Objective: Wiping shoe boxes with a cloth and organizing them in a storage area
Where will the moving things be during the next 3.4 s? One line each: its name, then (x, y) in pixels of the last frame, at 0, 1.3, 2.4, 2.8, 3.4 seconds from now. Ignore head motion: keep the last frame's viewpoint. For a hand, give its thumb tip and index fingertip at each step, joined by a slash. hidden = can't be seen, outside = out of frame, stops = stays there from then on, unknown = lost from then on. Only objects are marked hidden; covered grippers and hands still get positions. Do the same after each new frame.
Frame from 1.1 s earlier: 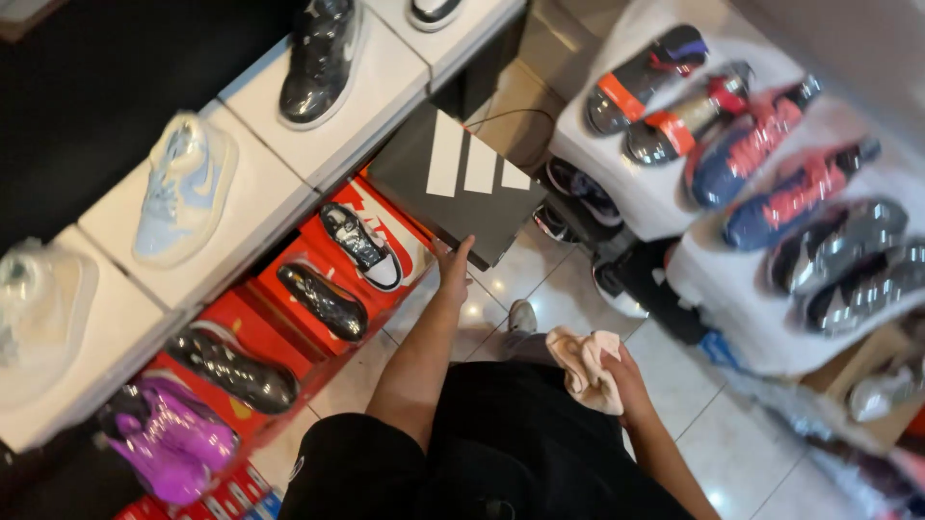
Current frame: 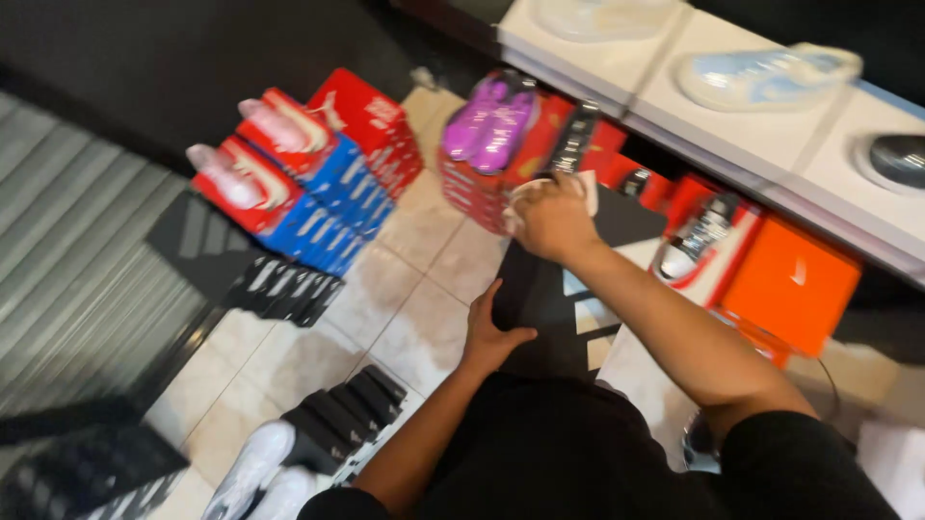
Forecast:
black shoe box with three white stripes: (575, 293) (452, 235) (445, 29) (438, 34) (414, 53)
beige cloth: (549, 195) (492, 278) (461, 154) (448, 136) (425, 149)
left hand: (535, 325)/(497, 270) (395, 294)/(370, 232) (398, 39)/(379, 8) (401, 45)/(382, 14) (395, 50)/(363, 40)
right hand: (511, 230)/(513, 208) (483, 313)/(474, 285) (468, 108)/(461, 110) (447, 101)/(446, 99) (425, 119)/(424, 119)

